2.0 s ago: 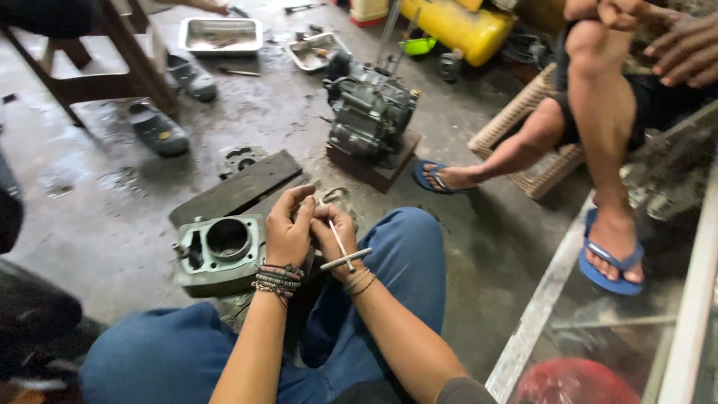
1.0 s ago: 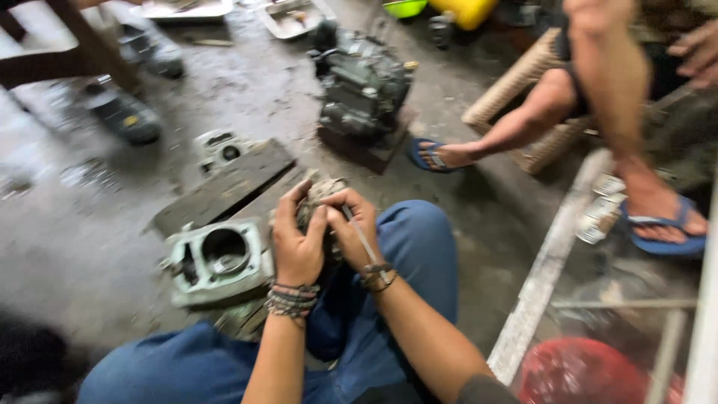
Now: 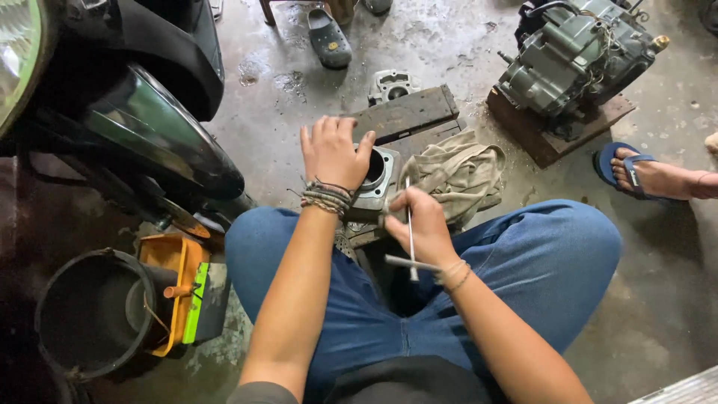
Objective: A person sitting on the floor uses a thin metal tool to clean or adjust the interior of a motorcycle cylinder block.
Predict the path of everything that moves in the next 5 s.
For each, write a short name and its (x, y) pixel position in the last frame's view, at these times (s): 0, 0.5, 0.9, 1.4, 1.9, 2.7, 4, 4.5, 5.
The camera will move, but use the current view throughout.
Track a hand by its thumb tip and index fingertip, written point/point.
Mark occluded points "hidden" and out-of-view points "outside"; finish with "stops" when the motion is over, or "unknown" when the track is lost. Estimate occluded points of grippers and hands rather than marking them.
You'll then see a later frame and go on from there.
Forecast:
metal T-handle tool: (411, 232) (405, 234) (419, 207) (485, 169) (498, 174) (459, 190) (464, 181) (467, 184) (462, 188)
beige rag: (453, 176) (453, 176) (458, 183) (436, 173) (440, 172) (450, 159) stops
left hand: (374, 136)/(354, 126) (363, 131)/(346, 122) (365, 137)/(349, 125) (382, 152)/(354, 133) (390, 189)/(361, 146) (385, 173)/(369, 140) (379, 158)/(378, 138) (381, 163)/(380, 138) (382, 165)/(382, 140)
right hand: (386, 220)/(392, 210) (389, 212)/(396, 205) (414, 180)/(421, 176) (469, 133)/(481, 132) (456, 135)/(440, 131) (422, 180)/(406, 175) (424, 179)/(410, 178) (425, 171)/(410, 169) (423, 174)/(409, 170)

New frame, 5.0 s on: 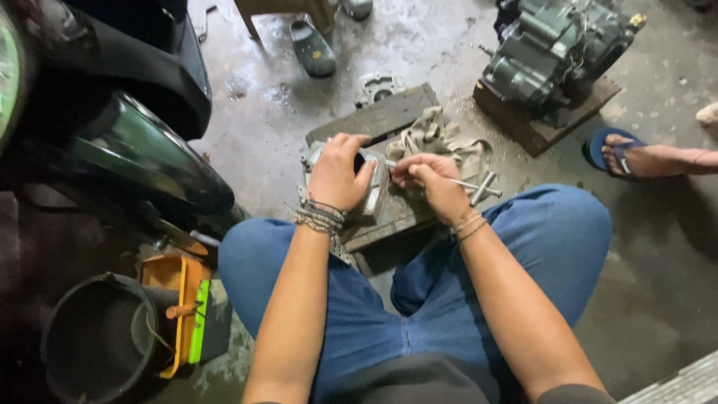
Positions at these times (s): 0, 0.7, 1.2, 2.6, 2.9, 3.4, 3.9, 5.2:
right hand: (414, 170)/(399, 167) (412, 173)/(399, 174) (413, 173)/(402, 175) (419, 167)/(406, 168) (414, 172)/(401, 174) (409, 172)/(396, 173) (410, 171)/(396, 170) (406, 177)/(391, 180)

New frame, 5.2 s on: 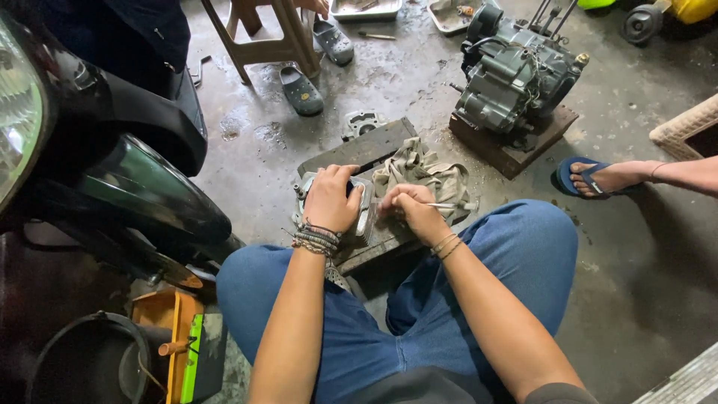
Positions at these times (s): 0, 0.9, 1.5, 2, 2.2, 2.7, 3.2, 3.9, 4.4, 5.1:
silver cylinder block: (339, 206) (336, 204) (337, 205) (335, 209) (334, 211) (322, 212) (340, 204) stops
left hand: (360, 190)/(357, 168) (359, 188)/(356, 167) (359, 188)/(357, 167) (360, 193)/(358, 170) (362, 194)/(360, 169) (359, 195)/(354, 170) (357, 190)/(346, 162) stops

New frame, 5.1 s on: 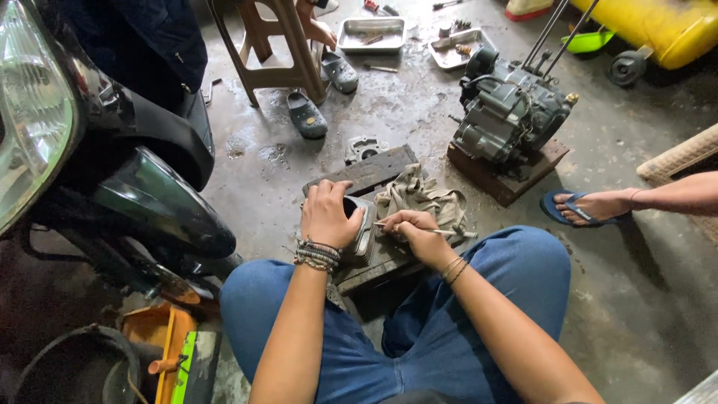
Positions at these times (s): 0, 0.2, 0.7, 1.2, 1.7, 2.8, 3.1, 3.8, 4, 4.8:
metal T-handle tool: (432, 230) (434, 227) (428, 224) (433, 226) (426, 228) (427, 215) (428, 213) (431, 218) stops
right hand: (398, 229)/(386, 231) (397, 225)/(384, 228) (393, 222)/(382, 227) (394, 220)/(382, 222) (391, 218)/(380, 211) (387, 212)/(378, 209) (389, 215)/(381, 212) stops

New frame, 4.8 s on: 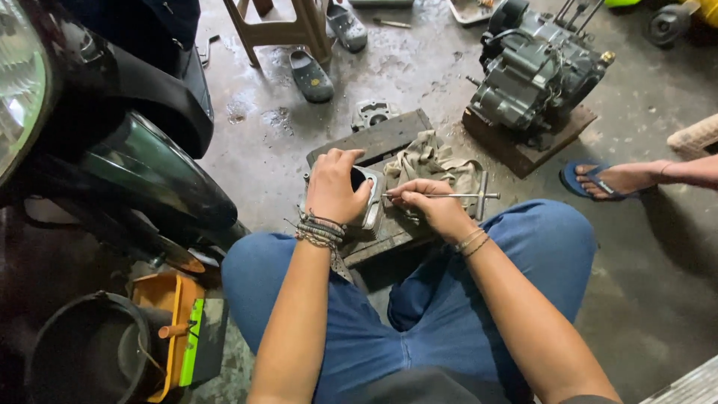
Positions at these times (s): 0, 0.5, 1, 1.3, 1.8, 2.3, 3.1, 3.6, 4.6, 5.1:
right hand: (403, 194)/(390, 191) (405, 184)/(395, 178) (410, 181)/(399, 175) (401, 188)/(391, 184) (402, 191)/(392, 186) (402, 194)/(392, 187) (403, 188)/(394, 183) (404, 185)/(395, 179) stops

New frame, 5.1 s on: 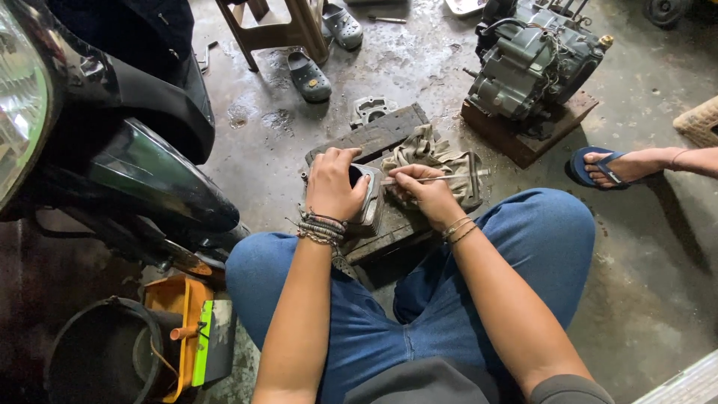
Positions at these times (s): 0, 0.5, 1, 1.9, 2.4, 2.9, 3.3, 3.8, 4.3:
left hand: (367, 180)/(359, 154) (366, 180)/(358, 153) (366, 179)/(358, 152) (365, 181)/(357, 152) (365, 179)/(357, 150) (363, 177)/(356, 148) (336, 171)/(358, 131) (364, 181)/(354, 162) (363, 184)/(352, 163)

